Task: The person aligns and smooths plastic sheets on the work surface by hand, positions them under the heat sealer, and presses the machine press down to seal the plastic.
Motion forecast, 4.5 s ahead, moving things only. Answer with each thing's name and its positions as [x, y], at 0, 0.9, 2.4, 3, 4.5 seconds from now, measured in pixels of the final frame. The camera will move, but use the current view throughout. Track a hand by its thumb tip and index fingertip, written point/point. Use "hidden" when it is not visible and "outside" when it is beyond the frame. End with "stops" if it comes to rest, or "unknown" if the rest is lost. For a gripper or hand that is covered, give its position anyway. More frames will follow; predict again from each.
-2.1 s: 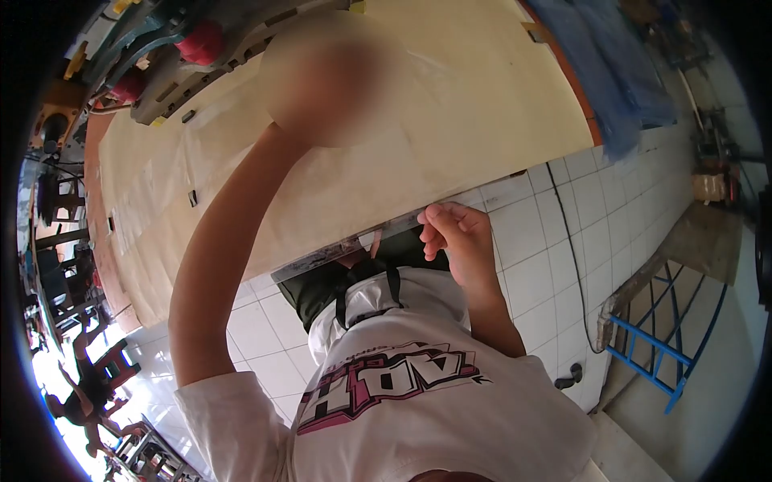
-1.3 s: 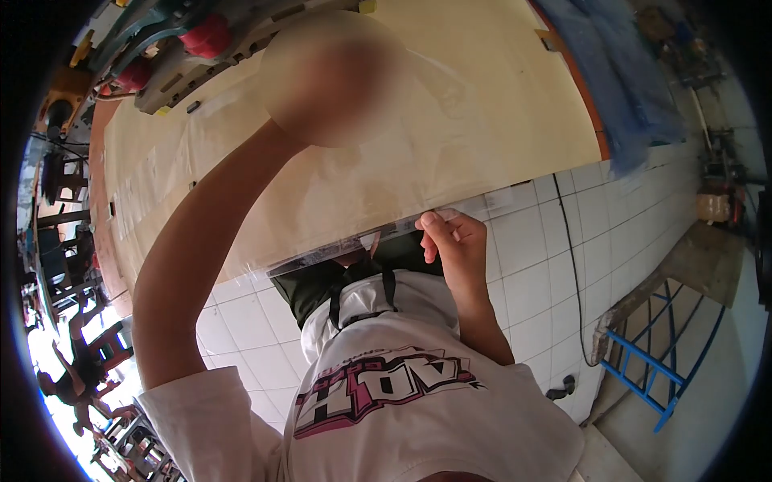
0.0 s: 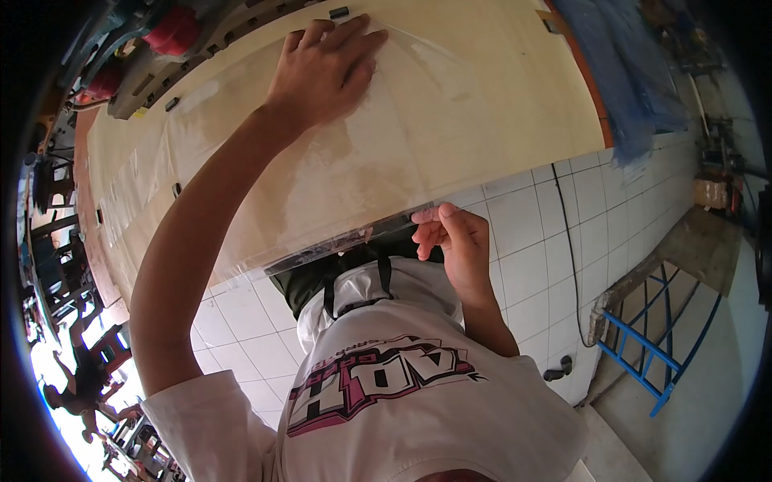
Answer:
clear plastic sheet: [332, 169] [333, 160] [306, 124] [305, 118] [311, 118]
left hand: [364, 62]/[380, 34] [363, 64]/[378, 34] [472, 78]/[469, 56] [306, 173]/[289, 134] [142, 149]/[132, 150]
right hand: [445, 204]/[415, 221] [417, 228]/[412, 249] [469, 109]/[487, 58] [477, 104]/[490, 63] [253, 102]/[249, 80]

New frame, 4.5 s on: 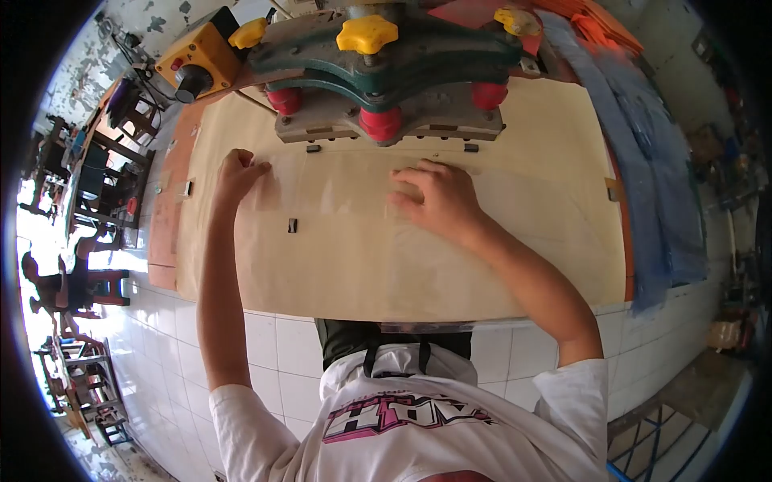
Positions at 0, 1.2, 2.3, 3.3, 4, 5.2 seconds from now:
clear plastic sheet: [422, 223] [414, 250] [405, 263] stops
left hand: [264, 163]/[251, 156] [371, 338]/[377, 332] [363, 331]/[366, 327] [368, 326]/[381, 326] [374, 328]/[383, 330] [379, 330]/[387, 331]
right hand: [395, 197]/[397, 176] [411, 196]/[405, 161] [416, 187]/[392, 170] stops

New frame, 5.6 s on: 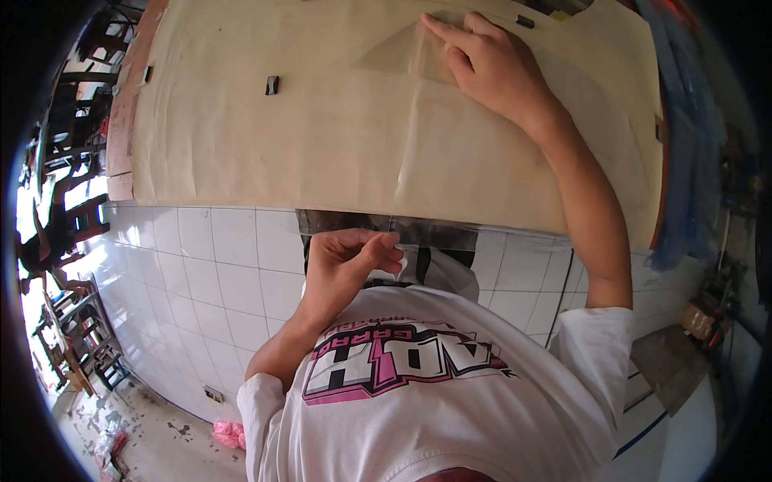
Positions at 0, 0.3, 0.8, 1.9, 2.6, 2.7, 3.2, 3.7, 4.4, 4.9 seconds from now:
clear plastic sheet: [432, 142] [431, 139] [432, 139] [437, 150] [412, 157] [414, 158] [426, 143] [416, 145] stops
left hand: [387, 237]/[396, 240] [383, 236]/[394, 243] [385, 237]/[396, 245] [398, 251]/[404, 250] [404, 248]/[409, 247] [389, 250]/[395, 244] [387, 238]/[398, 244] [379, 235]/[395, 237] [374, 227]/[388, 229] [378, 227]/[393, 233]
right hand: [450, 46]/[426, 20] [432, 57]/[429, 19] [409, 87]/[426, 23] [410, 80]/[426, 23] [408, 71]/[420, 21] [408, 76]/[420, 21] [406, 81]/[422, 21] [407, 82]/[424, 25] [406, 78]/[426, 18] [407, 76]/[429, 18]

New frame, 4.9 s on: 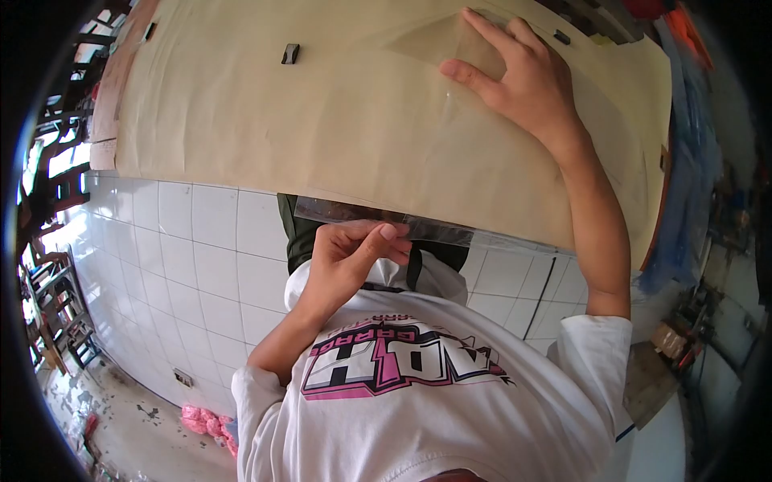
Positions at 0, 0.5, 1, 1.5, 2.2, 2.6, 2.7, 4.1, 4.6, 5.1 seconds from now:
clear plastic sheet: [449, 145] [448, 143] [448, 145] [449, 145] [459, 136] [465, 137] [465, 139] [454, 110] [456, 121] [458, 113]
left hand: [392, 226]/[403, 233] [389, 228]/[401, 229] [395, 231]/[403, 227] [402, 233]/[404, 240] [403, 235]/[410, 242] [405, 240]/[411, 242] [396, 241]/[402, 242] [108, 34]/[159, 1] [428, 144]/[438, 88] [430, 146]/[438, 87]
right hand: [448, 68]/[478, 13] [448, 69]/[478, 15] [449, 70]/[480, 15] [450, 69]/[479, 15] [448, 70]/[473, 16] [448, 70]/[473, 16] [449, 70]/[473, 13] [597, 240]/[638, 191] [582, 270]/[585, 268] [600, 306]/[596, 298]

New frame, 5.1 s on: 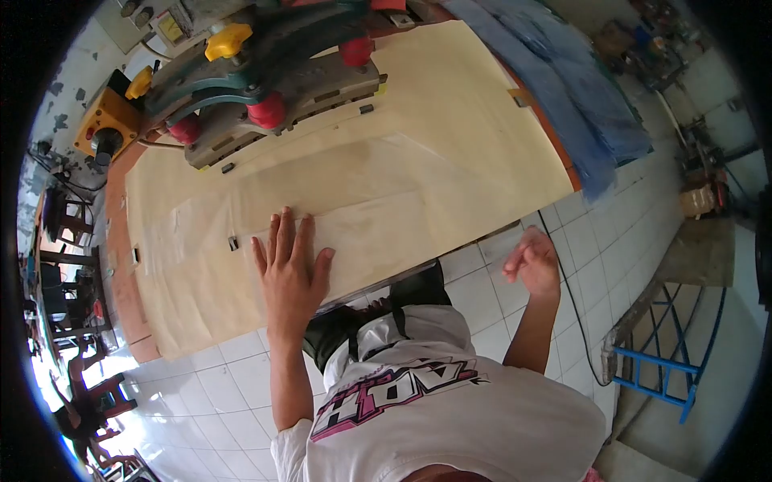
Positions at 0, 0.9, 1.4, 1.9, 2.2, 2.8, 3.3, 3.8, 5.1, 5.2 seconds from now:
left hand: [324, 250]/[306, 217] [278, 202]/[283, 208] [285, 193]/[281, 195] [287, 201]/[273, 192] [284, 199]/[261, 179] [274, 205]/[265, 190] [271, 206]/[262, 194] [273, 210]/[265, 194] [276, 210]/[274, 190] [275, 207]/[274, 188]
right hand: [528, 252]/[524, 248] [358, 269]/[357, 228] [411, 249]/[411, 211] [428, 179]/[425, 146] [425, 179]/[423, 146] [419, 183]/[420, 149] stops

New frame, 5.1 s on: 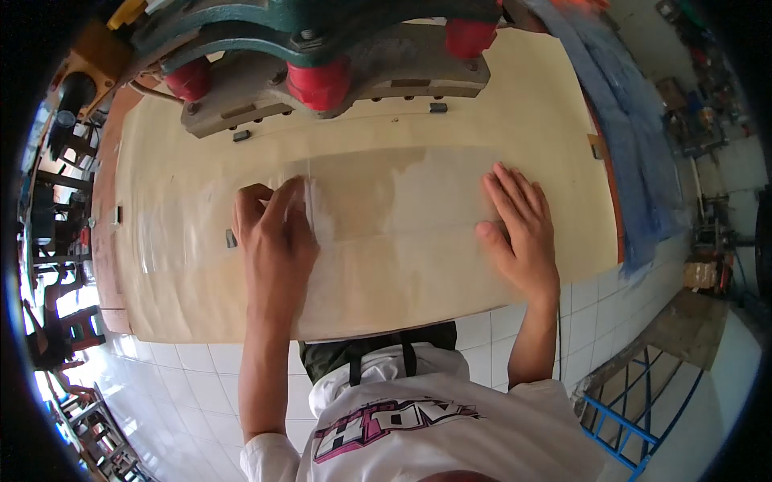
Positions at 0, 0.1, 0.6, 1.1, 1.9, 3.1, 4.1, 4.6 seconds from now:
clear plastic sheet: [368, 229] [368, 229] [352, 237] [331, 237] [321, 224] [388, 224] [398, 197] [397, 196]
left hand: [295, 214]/[297, 186] [294, 210]/[298, 183] [290, 213]/[296, 190] [286, 209]/[281, 179] [162, 259]/[141, 255] [326, 253]/[301, 210] [330, 254]/[310, 211] [333, 251]/[316, 211]
right hand: [481, 225]/[490, 179] [481, 224]/[490, 177] [471, 242]/[482, 188] [353, 295]/[357, 246] [356, 291]/[362, 245] [365, 290]/[371, 243] [501, 170]/[508, 156] [498, 175]/[506, 163]

